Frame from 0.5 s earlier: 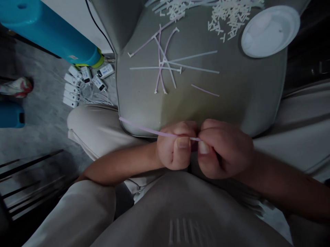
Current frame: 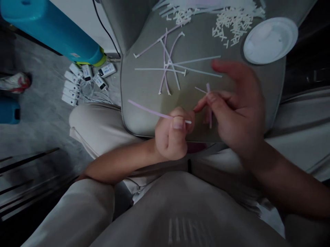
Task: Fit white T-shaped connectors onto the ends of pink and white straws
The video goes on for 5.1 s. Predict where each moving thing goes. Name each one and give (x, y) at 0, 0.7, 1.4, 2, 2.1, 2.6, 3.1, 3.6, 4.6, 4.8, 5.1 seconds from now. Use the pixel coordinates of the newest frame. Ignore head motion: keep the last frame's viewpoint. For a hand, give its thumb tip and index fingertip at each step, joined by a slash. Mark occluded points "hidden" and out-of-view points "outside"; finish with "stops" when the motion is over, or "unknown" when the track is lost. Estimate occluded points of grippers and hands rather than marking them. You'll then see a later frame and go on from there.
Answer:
pink straws joined by a white T-connector: (159, 114) (151, 106) (157, 94) (186, 112) (187, 112) (174, 101) (170, 98) (168, 91) hidden hidden hidden
single pink straw: (210, 106) (206, 83) (212, 102) (234, 111) (241, 109) (256, 97) (246, 83) (235, 68) hidden hidden hidden
left hand: (184, 115)/(185, 135) (172, 100)/(188, 114) (176, 74)/(202, 94) (190, 91)/(208, 102) (190, 88)/(209, 101) (213, 88)/(220, 117) (200, 87)/(208, 117) (199, 62)/(199, 116) unknown
right hand: (204, 94)/(202, 83) (201, 94)/(199, 100) (217, 86)/(207, 80) (206, 104)/(206, 95) (209, 103)/(210, 95) (226, 94)/(231, 80) unknown

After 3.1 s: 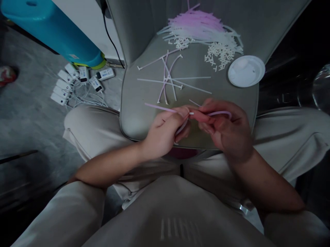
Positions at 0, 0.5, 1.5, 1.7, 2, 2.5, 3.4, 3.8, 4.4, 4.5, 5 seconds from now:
pink straws joined by a white T-connector: (169, 110) (168, 104) (151, 118) hidden hidden hidden hidden hidden hidden hidden hidden
single pink straw: (225, 104) (217, 93) (263, 94) hidden hidden hidden hidden hidden hidden hidden hidden
left hand: (192, 104)/(198, 126) (192, 88)/(191, 125) unknown

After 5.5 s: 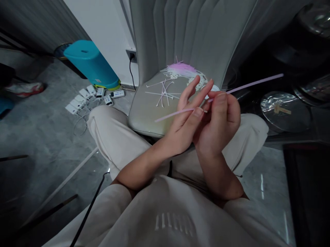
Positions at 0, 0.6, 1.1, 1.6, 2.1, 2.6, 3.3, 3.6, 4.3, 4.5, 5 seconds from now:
pink straws joined by a white T-connector: (180, 112) (193, 107) (203, 134) (203, 131) (215, 114) (220, 111) (212, 116) (211, 116) (211, 117) stops
single pink straw: (245, 86) (265, 83) (242, 74) (240, 71) (265, 76) (271, 78) (261, 86) (262, 85) (257, 87) (254, 87) (251, 87)
left hand: (203, 110)/(219, 88) (206, 106)/(217, 92) (210, 123)/(205, 136) (212, 118)/(200, 136) (225, 117)/(202, 136) (227, 117)/(205, 136) (220, 118)/(206, 139) (219, 118)/(207, 139) (219, 120)/(208, 139) (218, 121)/(209, 140) (216, 122)/(209, 140)
right hand: (220, 92)/(207, 95) (236, 86)/(226, 91) (208, 96)/(201, 99) (208, 94)/(203, 101) (239, 83)/(224, 99) (244, 92)/(223, 108) (238, 100)/(216, 114) (242, 99)/(216, 116) (239, 102)/(217, 114) (235, 102)/(215, 115) (237, 102)/(214, 118)

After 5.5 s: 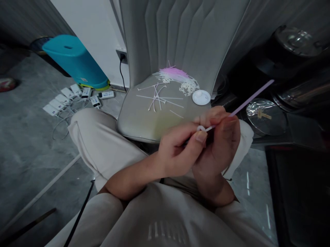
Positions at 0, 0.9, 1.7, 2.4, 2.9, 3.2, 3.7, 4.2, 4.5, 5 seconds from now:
single pink straw: (242, 106) (238, 105) (236, 105) (236, 107) stops

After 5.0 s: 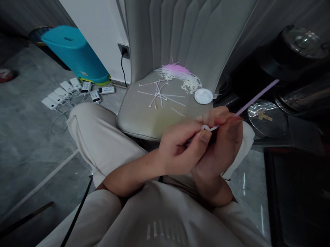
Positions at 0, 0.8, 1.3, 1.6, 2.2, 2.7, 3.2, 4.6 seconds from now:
single pink straw: (246, 106) (243, 101) (241, 101) (241, 101) (240, 100) (241, 100) stops
right hand: (234, 114)/(211, 128) (231, 115)/(205, 131) (231, 117)/(206, 132) (229, 119)/(205, 133) (231, 119)/(204, 132) (229, 119)/(205, 133) (230, 113)/(209, 127) (232, 114)/(208, 130)

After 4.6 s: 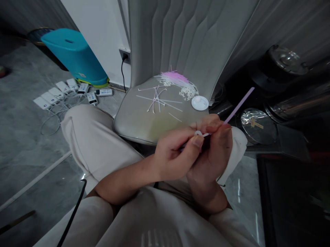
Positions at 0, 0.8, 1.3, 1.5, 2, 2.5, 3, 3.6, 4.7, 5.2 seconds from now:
pink straws joined by a white T-connector: (198, 133) (197, 133) (198, 133) (198, 134) (198, 133) (197, 133) (198, 132) (179, 105) (169, 120) (169, 120)
single pink straw: (234, 112) (232, 111) (230, 110) (229, 109) (232, 109) (233, 108) (234, 109) (192, 99) (179, 111) (179, 111)
left hand: (205, 137)/(194, 155) (204, 137)/(195, 156) (204, 136)/(194, 155) (203, 137)/(194, 155) (205, 136)/(193, 156) (203, 136)/(194, 157) (205, 134)/(192, 156) (178, 105)/(180, 110) (143, 78)/(145, 78) (149, 94)/(151, 93)
right hand: (225, 122)/(204, 136) (223, 123)/(203, 136) (221, 123)/(201, 136) (220, 123)/(202, 137) (222, 122)/(200, 140) (221, 124)/(199, 140) (223, 120)/(202, 140) (185, 106)/(192, 94) (185, 107)/(184, 109) (188, 116)/(183, 117)

